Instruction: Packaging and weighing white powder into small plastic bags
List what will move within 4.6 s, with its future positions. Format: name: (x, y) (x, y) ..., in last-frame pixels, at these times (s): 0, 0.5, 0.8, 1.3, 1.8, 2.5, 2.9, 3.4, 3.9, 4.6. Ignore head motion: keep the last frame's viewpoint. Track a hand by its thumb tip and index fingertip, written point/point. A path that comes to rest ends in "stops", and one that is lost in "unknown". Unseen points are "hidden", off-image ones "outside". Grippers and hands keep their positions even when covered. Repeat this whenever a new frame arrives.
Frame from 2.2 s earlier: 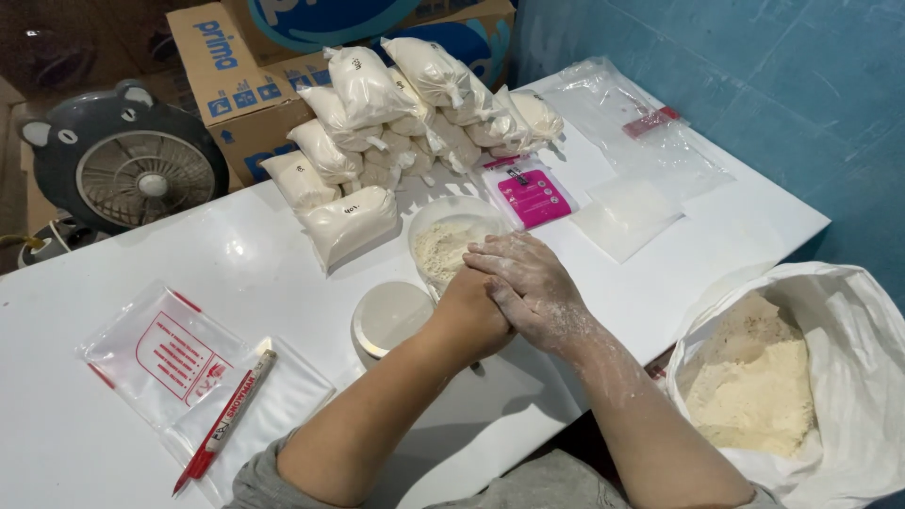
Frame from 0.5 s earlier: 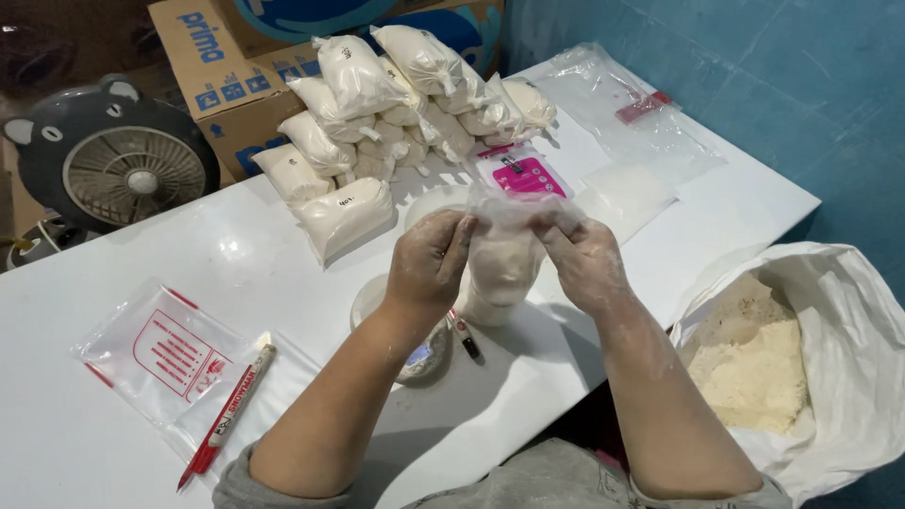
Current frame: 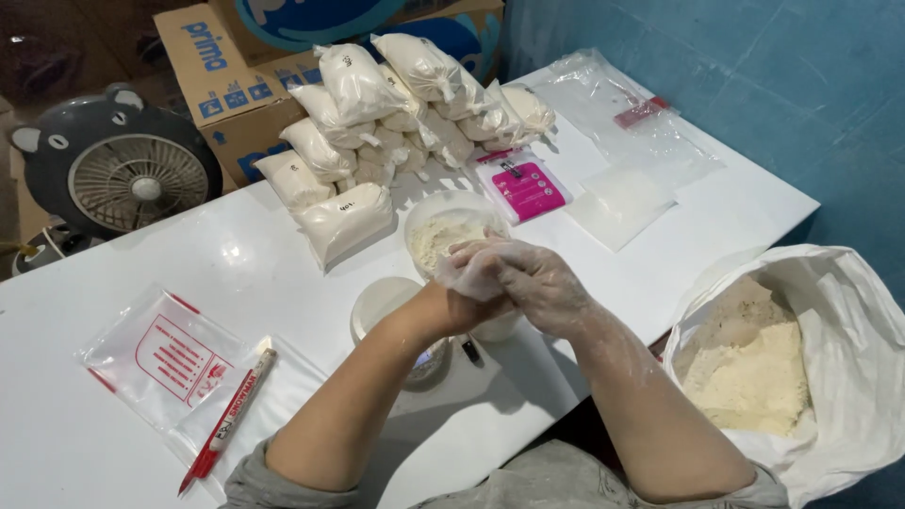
small clear plastic bag of white powder: (491, 300) (468, 260) (484, 260) (483, 265) (485, 283) (478, 296) (492, 286) (500, 293) (509, 286) (504, 278)
left hand: (526, 279)/(516, 255) (436, 195)/(461, 194) (446, 206)/(470, 190) (435, 202)/(469, 195) (424, 208)/(477, 214) (436, 215)/(482, 228) (403, 206)/(452, 229) (506, 254)/(517, 257) (525, 269)/(544, 235) (504, 264)/(499, 263)
right hand: (487, 253)/(469, 271) (474, 328)/(503, 272) (492, 301)/(524, 271) (495, 317)/(522, 259) (562, 261)/(503, 279) (545, 269)/(495, 290) (532, 336)/(522, 277) (520, 272)/(526, 255) (496, 310)/(510, 271) (505, 265)/(508, 248)

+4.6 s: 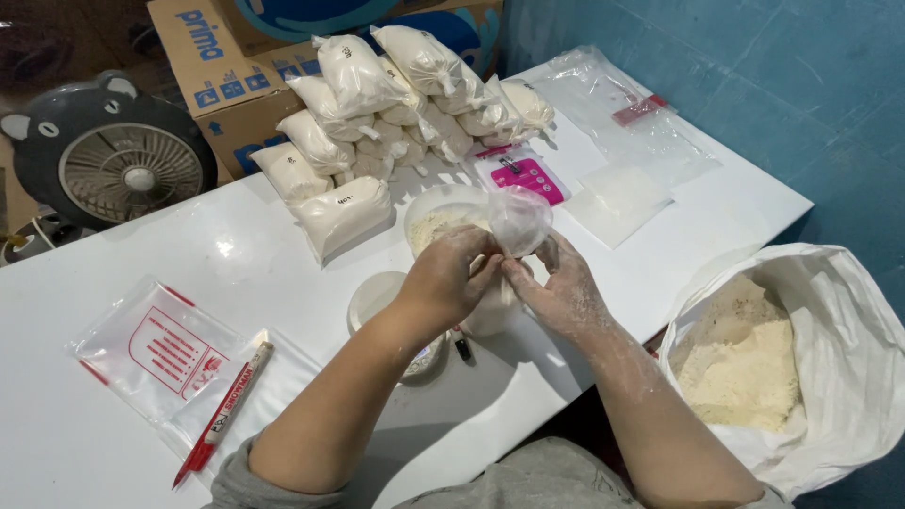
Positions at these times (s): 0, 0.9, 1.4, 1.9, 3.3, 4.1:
small clear plastic bag of white powder: (505, 276) (521, 270) (510, 285) (523, 300) (521, 302) (512, 310)
left hand: (505, 262)/(500, 261) (505, 251)/(503, 244) (501, 268)/(495, 260) (503, 314)/(520, 280) (496, 306)/(509, 285) (497, 302)/(493, 293)
right hand: (506, 262)/(509, 246) (540, 248)/(544, 245) (522, 277)/(523, 261) (521, 293)/(514, 274) (528, 318)/(509, 280) (497, 322)/(501, 273)

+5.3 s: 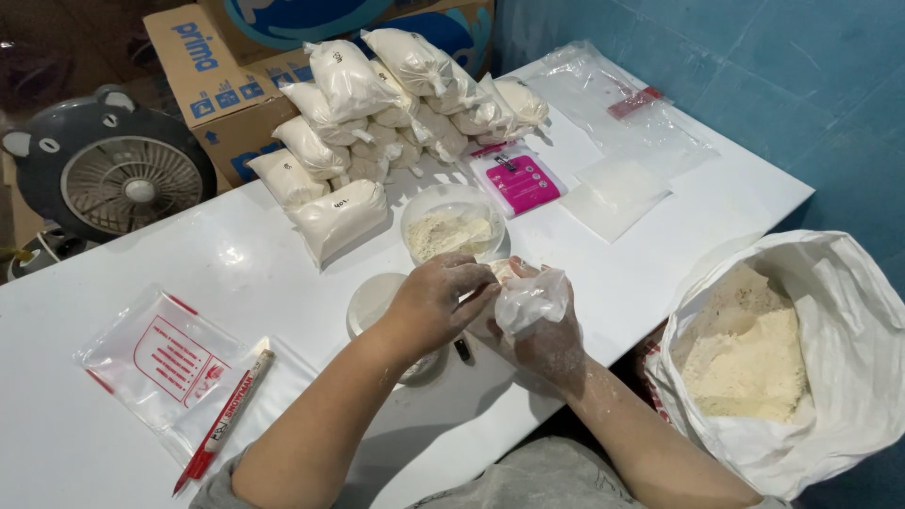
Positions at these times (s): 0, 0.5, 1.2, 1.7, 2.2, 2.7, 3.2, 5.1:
small clear plastic bag of white powder: (515, 301) (508, 309) (511, 322) (495, 329) (498, 311) (504, 312) (509, 285) (517, 308)
left hand: (498, 290)/(492, 290) (492, 309)/(494, 299) (502, 311)/(502, 303) (495, 301)/(490, 296) (490, 291)/(482, 289) (487, 302)/(486, 288) (524, 337)/(524, 263) (442, 233)/(495, 240)
right hand: (488, 315)/(498, 299) (485, 313)/(494, 270) (490, 323)/(479, 261) (477, 308)/(481, 270) (472, 296)/(474, 261) (487, 305)/(482, 264) (523, 283)/(521, 272) (578, 296)/(550, 297)

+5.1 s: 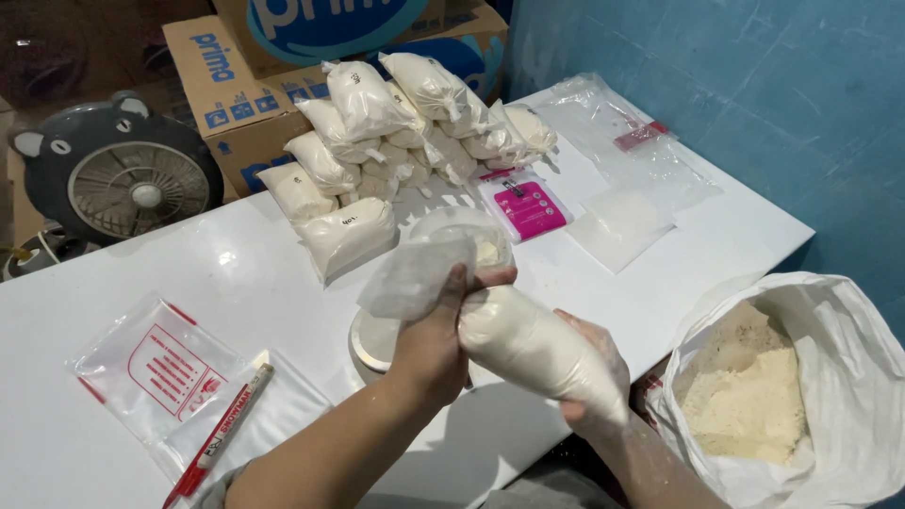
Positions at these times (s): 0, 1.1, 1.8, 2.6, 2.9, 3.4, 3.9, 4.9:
small clear plastic bag of white powder: (526, 342) (533, 322) (520, 348) (504, 349) (515, 344) (507, 360) (506, 347) (503, 354)
left hand: (456, 265)/(507, 273) (544, 348)/(537, 338) (540, 339)/(534, 331) (526, 312)/(525, 314) (524, 317)/(532, 312) (517, 324)/(513, 313) (515, 323)/(518, 310) (516, 343)/(505, 335)
right hand: (586, 331)/(557, 329) (550, 324)/(552, 311) (545, 337)/(541, 303) (541, 339)/(540, 333) (533, 330)/(529, 330) (519, 336)/(518, 342) (530, 315)/(522, 300) (519, 355)/(526, 351)

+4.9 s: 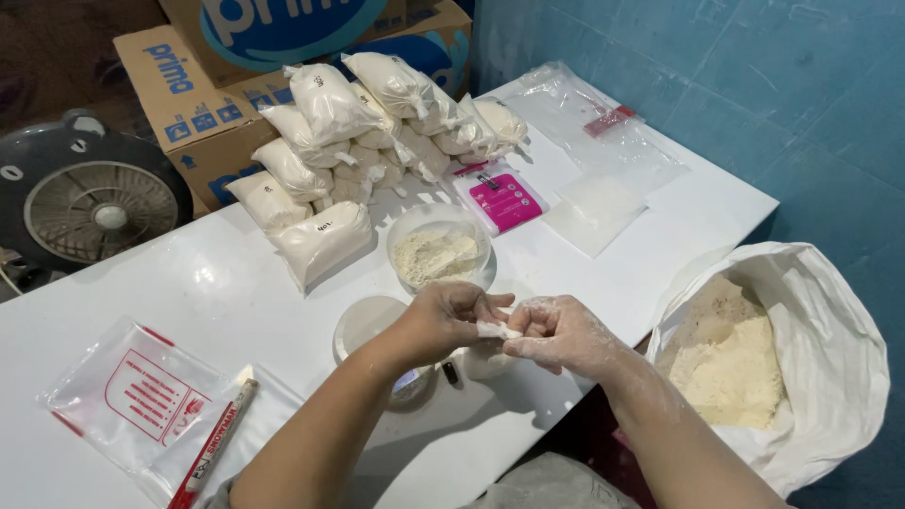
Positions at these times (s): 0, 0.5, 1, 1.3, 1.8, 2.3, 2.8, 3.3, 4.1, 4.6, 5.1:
small clear plastic bag of white powder: (488, 351) (487, 353) (490, 357) (488, 353) (492, 350) (505, 337) (489, 349) (488, 351) (489, 349) (492, 353) (497, 355)
left hand: (500, 339)/(489, 331) (504, 302)/(501, 301) (498, 335)/(514, 311) (498, 322)/(503, 322) (502, 331)/(507, 326) (510, 338)/(502, 331) (497, 323)/(504, 321) (496, 314)/(496, 316) (497, 322)/(492, 314) (504, 329)/(503, 301) (504, 337)/(508, 324)
right hand: (504, 350)/(511, 346) (490, 344)/(495, 335) (507, 343)/(511, 350) (508, 346)/(512, 353) (510, 351)/(510, 345) (515, 333)/(512, 325) (524, 326)/(518, 321) (517, 319)/(511, 322) (500, 325)/(502, 311) (510, 331)/(506, 319) (516, 341)/(509, 331)

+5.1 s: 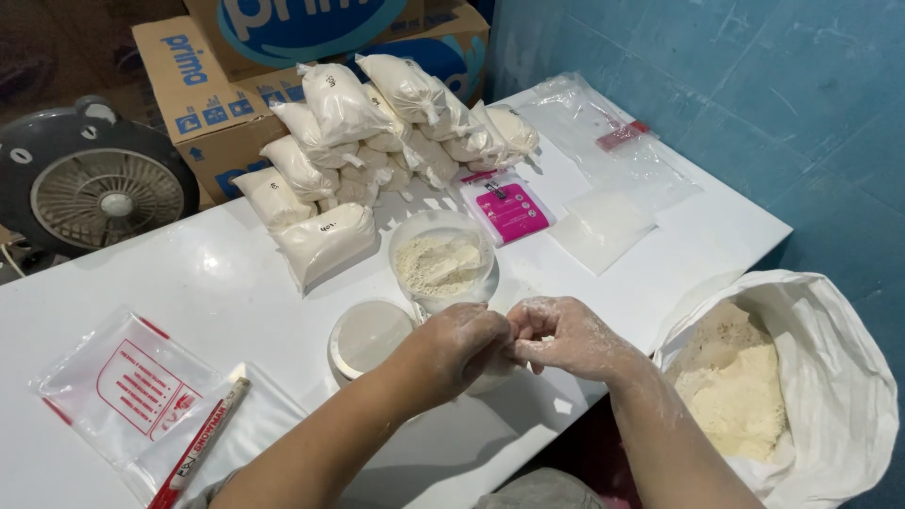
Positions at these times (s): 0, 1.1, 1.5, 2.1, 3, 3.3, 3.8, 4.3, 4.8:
small clear plastic bag of white powder: (493, 368) (497, 365) (492, 366) (489, 365) (509, 357) (510, 357) (514, 360) (519, 358) (510, 351)
left hand: (501, 349)/(507, 337) (510, 338)/(488, 338) (508, 339)/(492, 344) (500, 333)/(487, 338) (517, 344)/(512, 333) (525, 355)/(515, 342) (518, 353)/(514, 343) (519, 359)/(516, 342) (510, 350)/(514, 308)
right hand: (514, 354)/(507, 343) (515, 351)/(503, 346) (509, 342)/(514, 345) (506, 350)/(517, 342) (522, 328)/(528, 344) (519, 335)/(528, 361) (524, 333)/(528, 355) (536, 329)/(540, 354) (540, 296)/(543, 322)

